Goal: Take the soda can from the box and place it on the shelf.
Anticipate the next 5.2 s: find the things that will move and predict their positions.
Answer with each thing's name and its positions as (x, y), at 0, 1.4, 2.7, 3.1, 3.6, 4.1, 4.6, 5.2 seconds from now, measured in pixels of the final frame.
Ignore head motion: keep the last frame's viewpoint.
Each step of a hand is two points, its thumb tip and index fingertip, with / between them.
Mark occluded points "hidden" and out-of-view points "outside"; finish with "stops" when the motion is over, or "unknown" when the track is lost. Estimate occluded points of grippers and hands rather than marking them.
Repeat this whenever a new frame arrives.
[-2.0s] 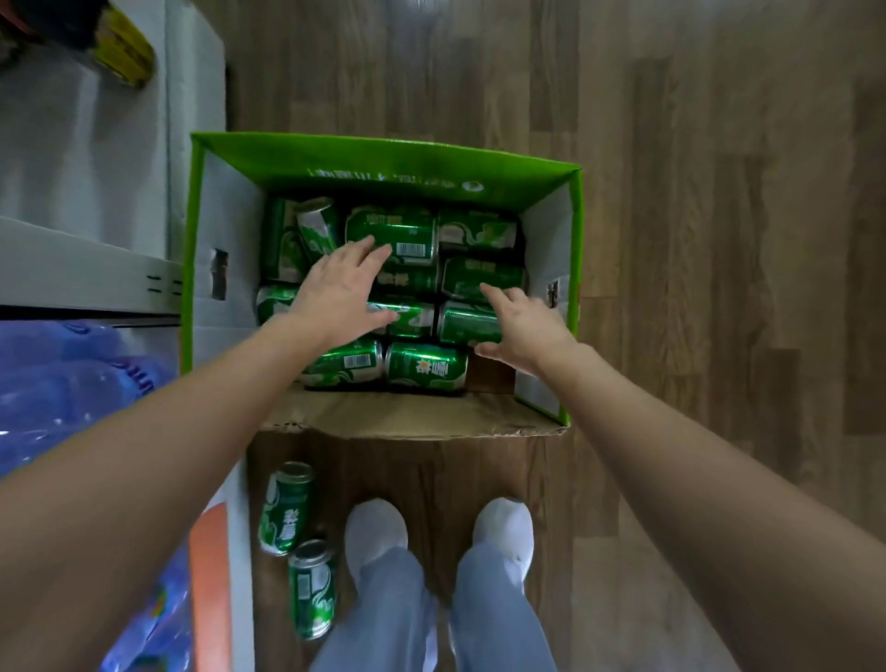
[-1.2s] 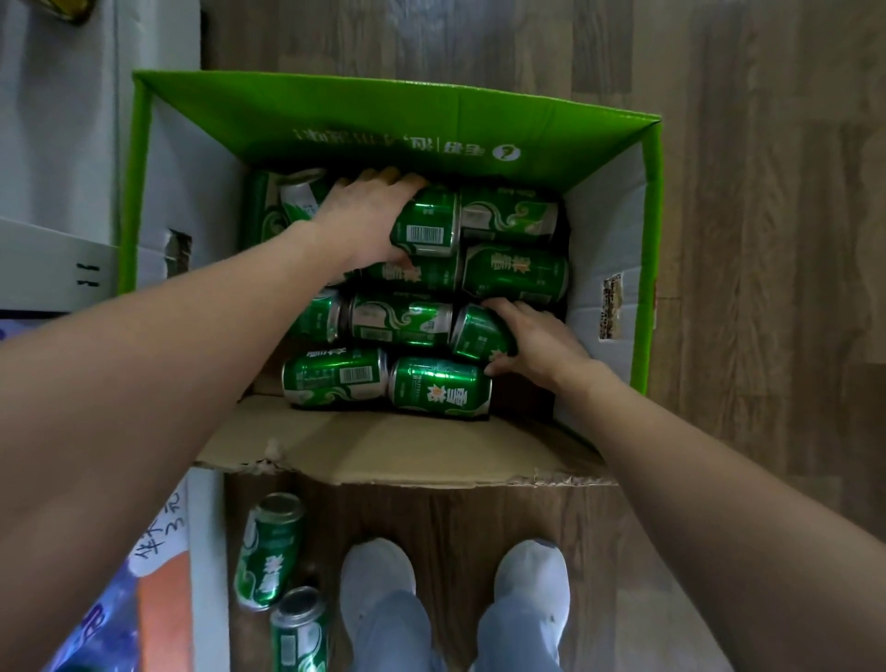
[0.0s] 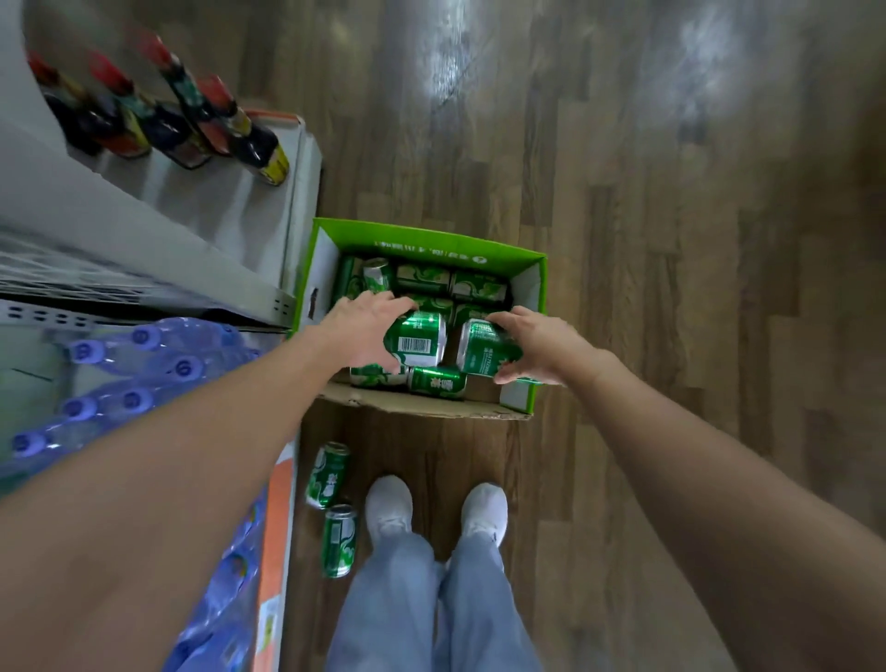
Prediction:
left hand: (401, 366)/(415, 297) outside unknown

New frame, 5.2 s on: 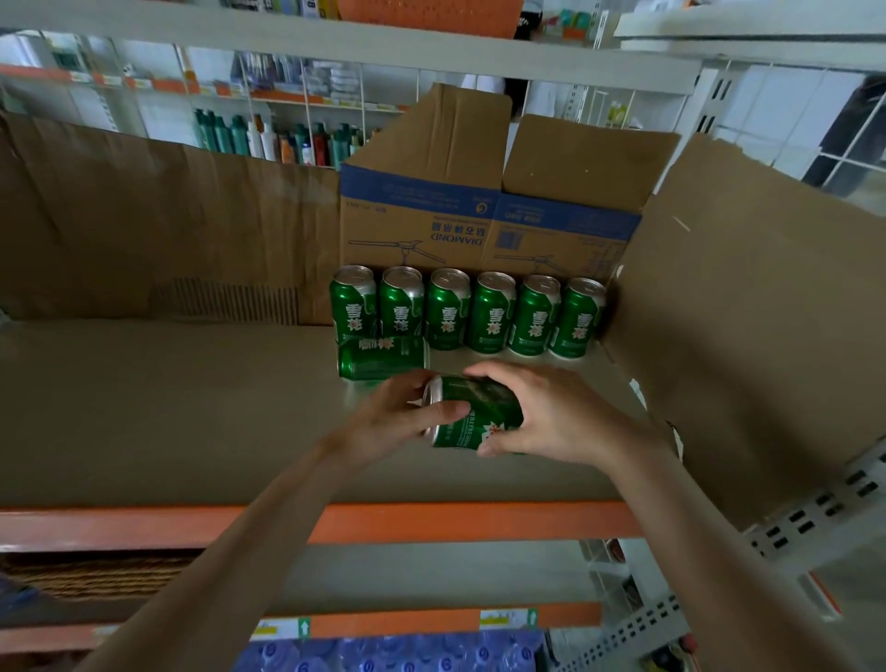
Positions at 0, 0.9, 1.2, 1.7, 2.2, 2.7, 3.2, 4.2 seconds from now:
green drink can: (479, 413) (468, 419) (461, 429) (466, 420) (494, 406) (502, 422) (494, 417) (554, 412)
left hand: (474, 409)/(464, 399) (446, 424)/(455, 387) (454, 438)/(463, 408) (464, 431)/(461, 411) (484, 440)/(474, 395) (505, 472)/(491, 400) (494, 462)/(488, 404) (568, 478)/(538, 396)
right hand: (470, 447)/(456, 363) (494, 444)/(488, 374) (491, 445)/(473, 371) (503, 428)/(504, 361) (517, 401)/(499, 380) (515, 406)/(504, 379) (511, 428)/(500, 387) (559, 392)/(554, 346)

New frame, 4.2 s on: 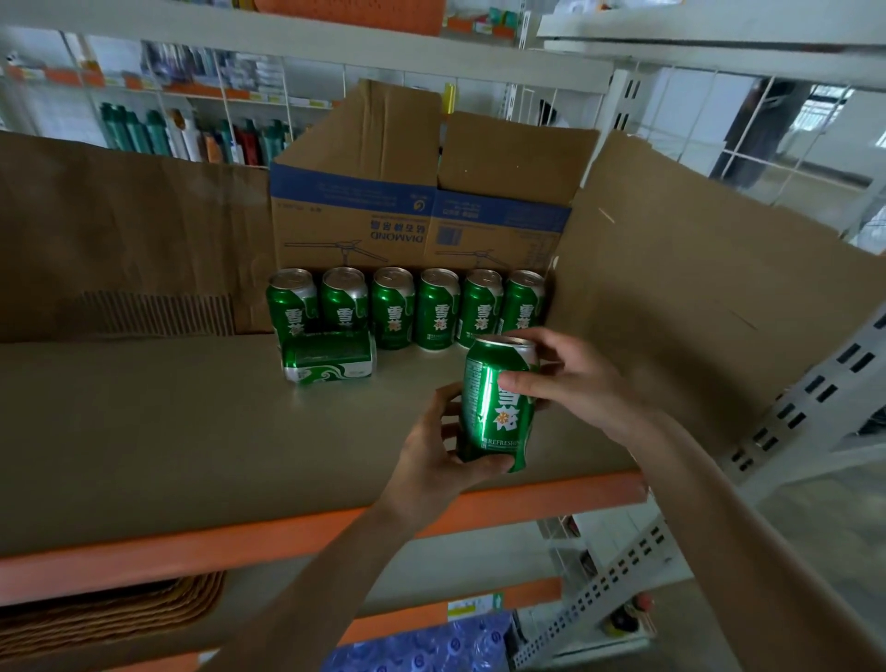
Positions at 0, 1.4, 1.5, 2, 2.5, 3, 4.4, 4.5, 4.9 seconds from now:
green drink can: (498, 402) (536, 348) (536, 343) (535, 334) stops
left hand: (514, 464)/(483, 388) (383, 459)/(377, 410) (384, 458)/(377, 409) (384, 458)/(380, 405) (384, 457)/(380, 404) (384, 459)/(379, 407) (319, 397)/(303, 337) (320, 393)/(305, 333) (323, 386)/(309, 334)
right hand: (501, 382)/(495, 338) (539, 353)/(538, 316) (540, 350)/(538, 314) (542, 338)/(535, 306) (546, 337)/(538, 307) (549, 336)/(548, 286) (441, 438)/(452, 403) stops

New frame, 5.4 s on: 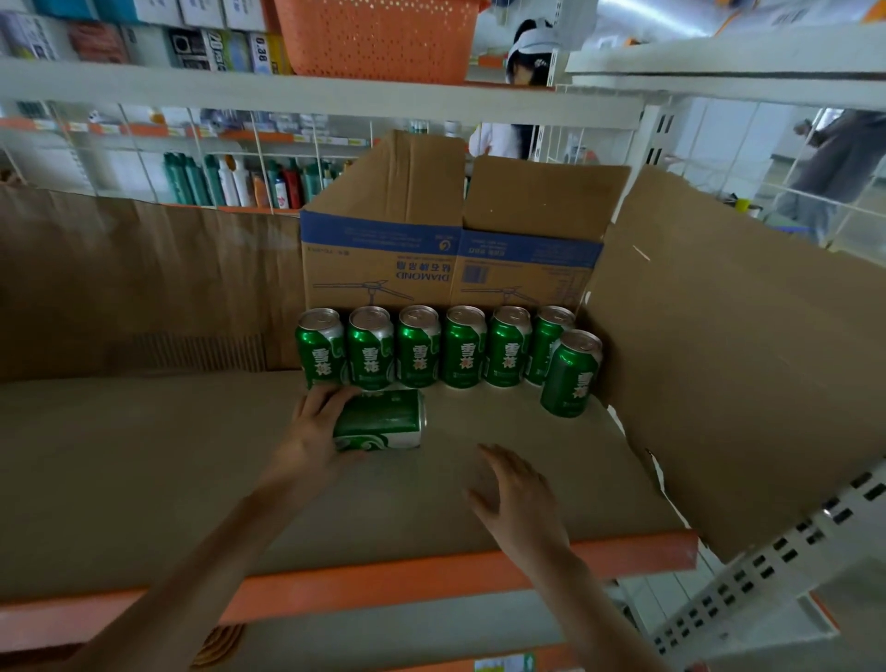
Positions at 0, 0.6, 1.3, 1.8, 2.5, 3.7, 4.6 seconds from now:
green drink can: (377, 420) (430, 444) (434, 450) (423, 462) (429, 437) (431, 435) (466, 448)
left hand: (362, 452)/(358, 390) (413, 480)/(412, 401) (405, 462)/(398, 408) (399, 433)/(406, 395) (432, 426)/(419, 390) (432, 435)/(433, 388) (478, 460)/(459, 394)
right hand: (463, 483)/(475, 437) (428, 471)/(457, 399) (444, 485)/(468, 423) (460, 494)/(441, 446) (429, 484)/(435, 437) (426, 498)/(447, 425) (461, 427)/(444, 379)

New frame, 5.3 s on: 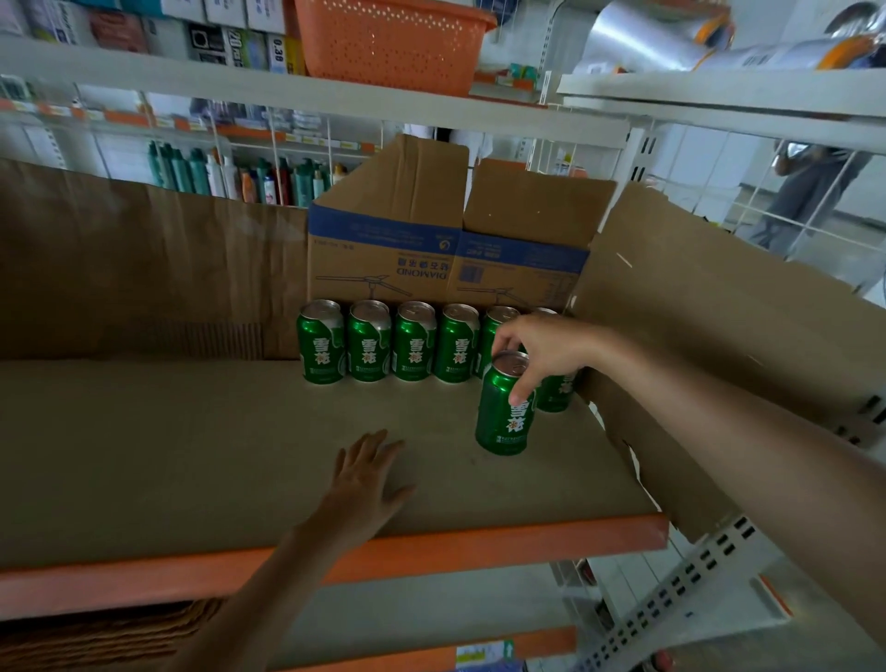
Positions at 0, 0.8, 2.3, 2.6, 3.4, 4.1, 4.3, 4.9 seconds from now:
green drink can: (507, 405) (516, 378) (512, 368) (512, 368) (512, 368) (512, 368) (512, 368) hidden
left hand: (414, 487)/(404, 434) (414, 494)/(406, 444) (408, 493)/(404, 446) (407, 491)/(400, 452) (379, 537)/(370, 521) outside outside outside
right hand: (506, 402)/(491, 358) (515, 378)/(506, 334) (476, 432)/(476, 391) (475, 495)/(472, 467) (473, 519)/(475, 477) outside outside outside

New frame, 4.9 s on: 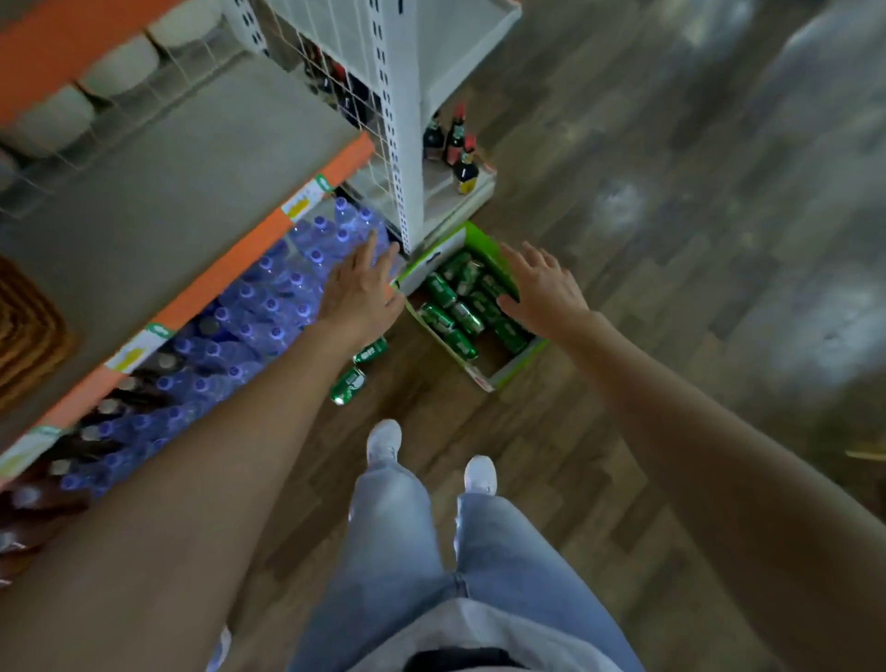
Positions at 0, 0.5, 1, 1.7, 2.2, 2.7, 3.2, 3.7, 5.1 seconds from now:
green drink can: (469, 277) (469, 277) (469, 277) (469, 277) (469, 277) (468, 283) (467, 284) (465, 282) (453, 222)
green drink can: (509, 337) (509, 337) (509, 337) (509, 337) (509, 337) (506, 334) (502, 340) (506, 334) (523, 259)
left hand: (398, 287)/(389, 236) (419, 262)/(434, 219) (449, 261)/(474, 224) (453, 283)/(471, 261) (456, 292)/(478, 273) (467, 289)/(490, 266) (465, 291)/(484, 273) (463, 289)/(479, 273) (452, 230)/(478, 201)
right hand: (499, 294)/(504, 237) (511, 315)/(541, 273) (535, 319)/(564, 290) (509, 317)/(532, 298) (502, 336)/(520, 319) (496, 336)/(514, 321) (491, 345)/(508, 325) (495, 339)/(515, 321) (504, 265)/(536, 225)

